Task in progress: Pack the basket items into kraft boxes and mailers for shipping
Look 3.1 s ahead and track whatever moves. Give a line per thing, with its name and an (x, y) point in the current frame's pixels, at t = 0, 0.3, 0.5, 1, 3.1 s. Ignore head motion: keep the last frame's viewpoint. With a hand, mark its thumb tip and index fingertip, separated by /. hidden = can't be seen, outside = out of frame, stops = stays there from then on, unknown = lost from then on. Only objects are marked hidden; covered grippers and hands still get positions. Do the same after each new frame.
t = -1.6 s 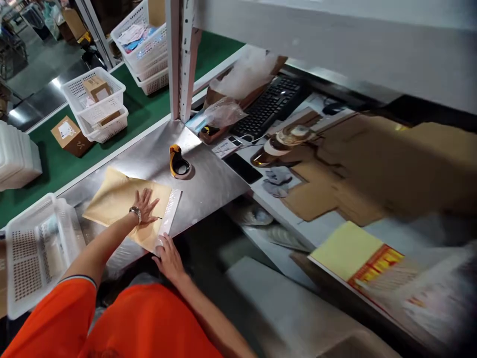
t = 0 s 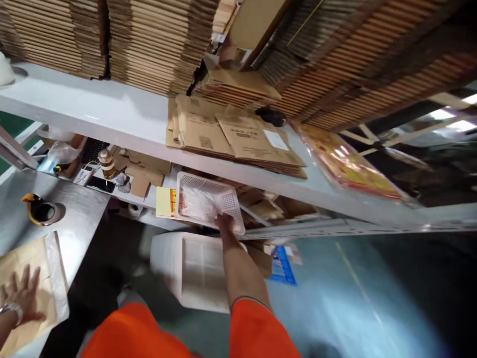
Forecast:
yellow kraft padded mailer: (27, 288) (12, 296) outside outside outside
left hand: (41, 316)/(45, 274) (43, 313)/(43, 271) (41, 320)/(36, 271) (49, 317)/(46, 267) unknown

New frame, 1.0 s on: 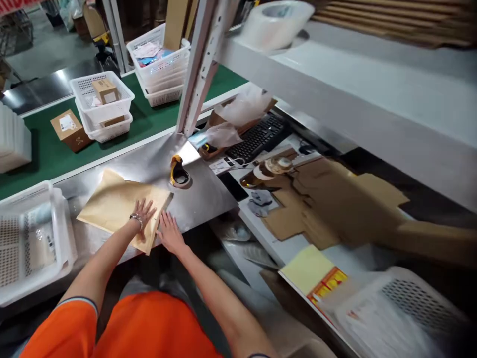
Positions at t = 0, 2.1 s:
yellow kraft padded mailer: (124, 207) (106, 221)
right hand: (158, 231)/(159, 216) (95, 248)/(103, 239)

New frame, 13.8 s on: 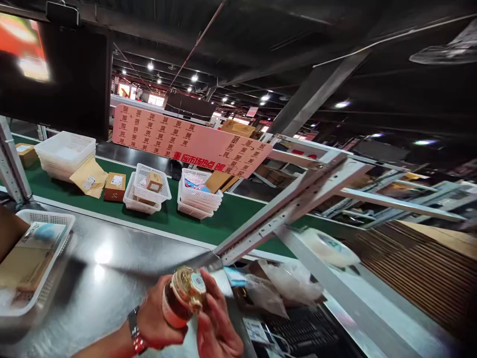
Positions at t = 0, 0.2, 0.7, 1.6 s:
drink bottle with gold flip lid: (183, 296) (184, 298) (194, 309) (202, 327)
right hand: (199, 312)/(202, 293) (200, 306)/(213, 279) (205, 322)/(222, 291) (245, 305)/(230, 271)

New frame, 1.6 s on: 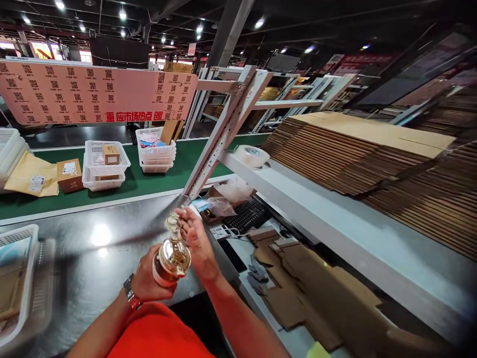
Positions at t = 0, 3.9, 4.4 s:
drink bottle with gold flip lid: (171, 262) (167, 280) (165, 264)
left hand: (172, 283)/(167, 247) (171, 314)/(164, 260) (169, 286)/(166, 260)
right hand: (192, 231)/(181, 210) (184, 258)/(173, 219) (164, 278)/(169, 249)

